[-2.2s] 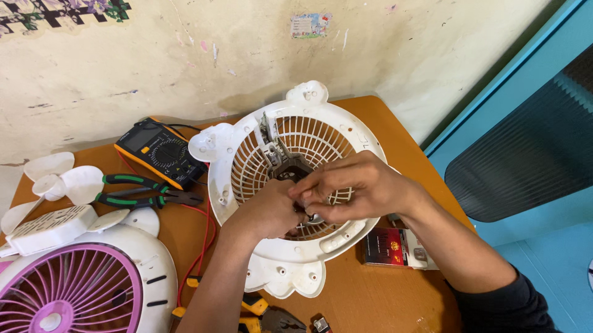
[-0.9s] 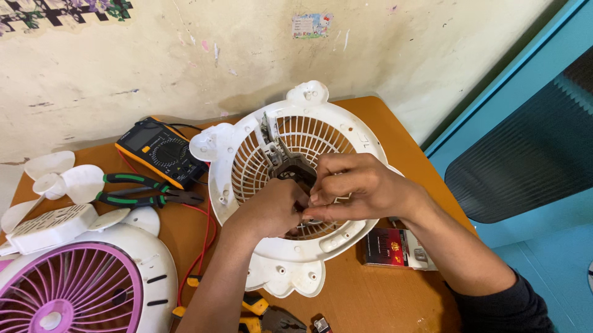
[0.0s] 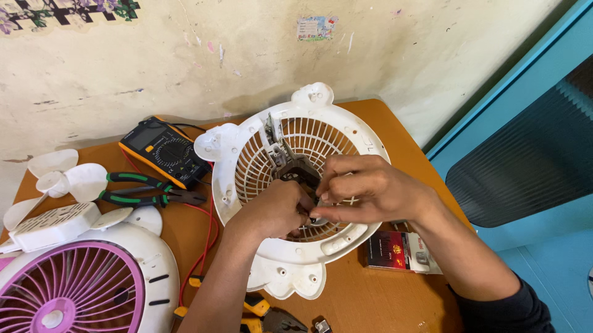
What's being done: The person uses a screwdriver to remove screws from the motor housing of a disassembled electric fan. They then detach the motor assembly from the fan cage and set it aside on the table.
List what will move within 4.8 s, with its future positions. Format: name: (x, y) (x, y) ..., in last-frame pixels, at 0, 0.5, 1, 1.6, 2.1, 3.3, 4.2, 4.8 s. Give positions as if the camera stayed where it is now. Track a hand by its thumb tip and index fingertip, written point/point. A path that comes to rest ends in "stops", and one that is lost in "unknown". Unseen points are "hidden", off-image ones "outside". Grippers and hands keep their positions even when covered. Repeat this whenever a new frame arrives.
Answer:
yellow-handled screwdriver: (321, 205) (321, 203) (316, 208) (314, 210) (314, 204) (341, 182) (380, 200) (367, 204)
left hand: (303, 219)/(315, 214) (304, 218)/(314, 214) (308, 221)/(313, 215) (308, 219)/(312, 211) (310, 212)/(313, 199) (301, 220)/(306, 201) (290, 188)/(278, 139) (275, 179)/(287, 156)
right hand: (320, 219)/(343, 207) (322, 214)/(341, 201) (323, 219)/(351, 207) (322, 219)/(323, 209) (313, 222)/(344, 210) (347, 145)/(367, 138) (321, 160)/(317, 153) (315, 190)/(309, 167)

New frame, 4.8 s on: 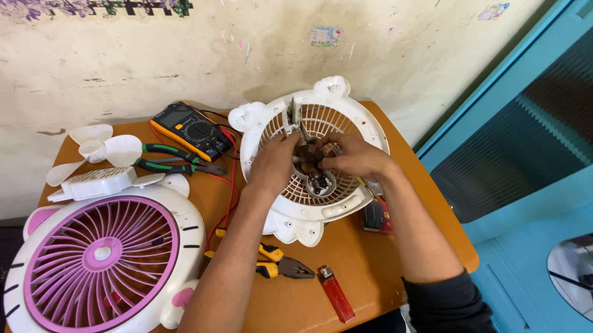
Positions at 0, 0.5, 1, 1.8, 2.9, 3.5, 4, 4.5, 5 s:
fan motor with copper coil: (310, 157) (316, 153) (325, 135) (336, 123) (336, 125) (334, 128) (331, 134) (341, 132) (332, 139)
left hand: (287, 159)/(298, 139) (296, 153)/(304, 135) (290, 173)/(298, 137) (299, 184)/(306, 152) (299, 176)/(309, 141) (309, 173)/(309, 154) (315, 172)/(304, 156) (314, 179)/(307, 143) (278, 153)/(288, 131)
right hand: (321, 168)/(315, 151) (324, 158)/(324, 145) (333, 137)/(329, 130) (349, 131)/(341, 123) (346, 132)/(342, 126) (344, 134)/(340, 131) (339, 136)/(336, 134) (355, 136)/(346, 132) (347, 139)/(343, 142)

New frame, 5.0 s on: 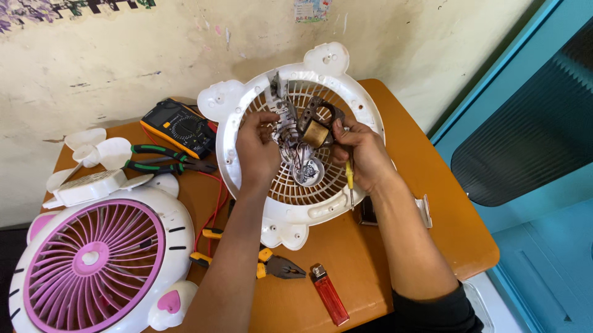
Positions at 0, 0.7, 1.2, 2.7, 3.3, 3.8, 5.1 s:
yellow-handled screwdriver: (349, 174) (342, 178) (338, 176) (333, 179) (333, 178) (330, 178) (328, 190)
fan motor with copper coil: (320, 124) (315, 123) (330, 123) (322, 127) (319, 130) (312, 130) (300, 138)
left hand: (268, 143)/(276, 119) (262, 151)/(270, 118) (264, 154)/(275, 118) (282, 161)/(296, 118) (289, 145)/(283, 143) (278, 149)/(276, 131) (281, 161)/(278, 123)
right hand: (336, 123)/(332, 126) (334, 120)/(322, 124) (353, 115)/(335, 120) (346, 122)/(329, 128) (339, 122)/(329, 128) (327, 124)/(323, 131) (311, 135)/(308, 128)

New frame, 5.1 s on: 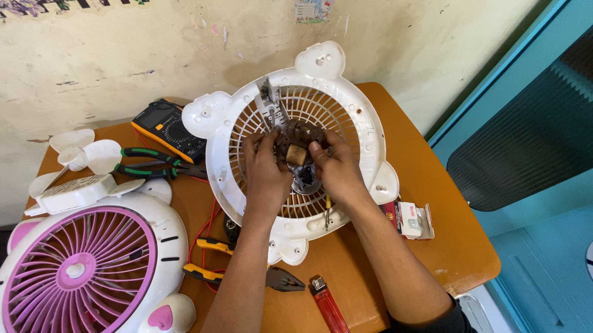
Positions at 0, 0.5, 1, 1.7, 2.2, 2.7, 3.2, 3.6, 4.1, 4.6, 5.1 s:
fan motor with copper coil: (299, 146) (311, 134) (308, 141) (303, 134) (299, 133) (308, 136) (299, 144) (303, 134) (291, 142) (295, 145) (296, 145)
left hand: (279, 169)/(276, 130) (284, 175)/(286, 145) (289, 178)/(295, 159) (289, 177)/(282, 147) (285, 174)/(287, 155) (285, 164)/(277, 142) (286, 162)/(273, 143) (291, 162)/(290, 152) (289, 169)/(292, 150) (288, 169)/(283, 143) (292, 188)/(281, 152)
right hand: (311, 144)/(308, 135) (327, 130)/(313, 131) (325, 132)/(313, 124) (328, 139)/(322, 143) (320, 145)/(318, 122) (304, 160)/(323, 128) (297, 162)/(309, 139) (329, 133)/(320, 143) (310, 142)/(308, 143) (304, 152)/(310, 144) (310, 146)/(316, 143)

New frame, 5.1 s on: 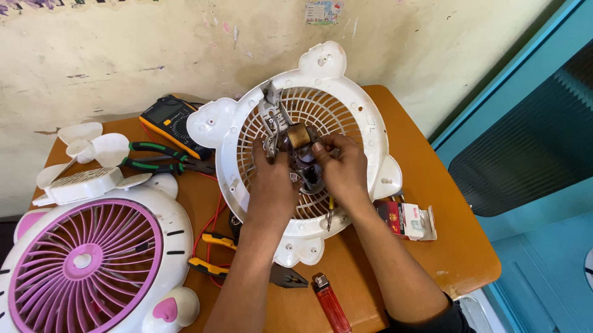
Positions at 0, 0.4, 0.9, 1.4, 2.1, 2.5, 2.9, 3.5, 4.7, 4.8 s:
yellow-handled screwdriver: (331, 204) (330, 218) (333, 223) (335, 221) (344, 193) (346, 190) (346, 260) hidden (419, 164) (405, 171)
fan motor with copper coil: (300, 144) (296, 146) (291, 154) (294, 155) (289, 161) stops
white plastic fan cage: (302, 154) (299, 154) (295, 163) (294, 163) (292, 160) (289, 153) stops
small black motor bracket: (235, 225) (235, 225) hidden hidden hidden hidden hidden (240, 218) (290, 143) (303, 141)
left hand: (295, 187)/(285, 151) (282, 184)/(273, 147) (268, 178)/(266, 146) (295, 161)/(282, 139) (284, 139)/(278, 138) (271, 150)/(265, 137) (234, 193)/(221, 193) (252, 229)/(231, 220) (282, 157)/(288, 133) (291, 153)/(297, 130)
right hand: (314, 145)/(320, 143) (310, 148)/(318, 142) (304, 161)/(312, 143) (303, 160)/(310, 147) (306, 132)/(312, 151) (292, 136)/(308, 147) (255, 212)/(260, 200) (247, 285)/(246, 270) (421, 139)/(420, 120) (405, 155)/(405, 140)

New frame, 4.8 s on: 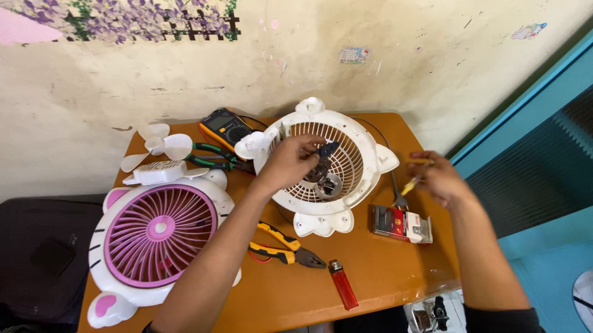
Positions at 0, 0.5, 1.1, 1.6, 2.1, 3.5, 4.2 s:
fan motor with copper coil: (318, 170) hidden hidden (317, 160) (301, 146) (277, 130) (279, 132)
small black motor bracket: (328, 149) (328, 161) (332, 144) (333, 146) (330, 144) (286, 126) (286, 127)
left hand: (317, 158)/(323, 140) (320, 170)/(320, 161) (327, 163)/(321, 152) (323, 178)/(316, 145) (309, 165)/(297, 128) (272, 122)/(285, 112) (273, 124)/(286, 113)
right hand: (412, 169)/(413, 156) (392, 165)/(393, 154) (330, 144)/(326, 130) (336, 149)/(332, 139) (328, 131)/(325, 133) (286, 135)/(287, 113) (287, 141)/(286, 114)

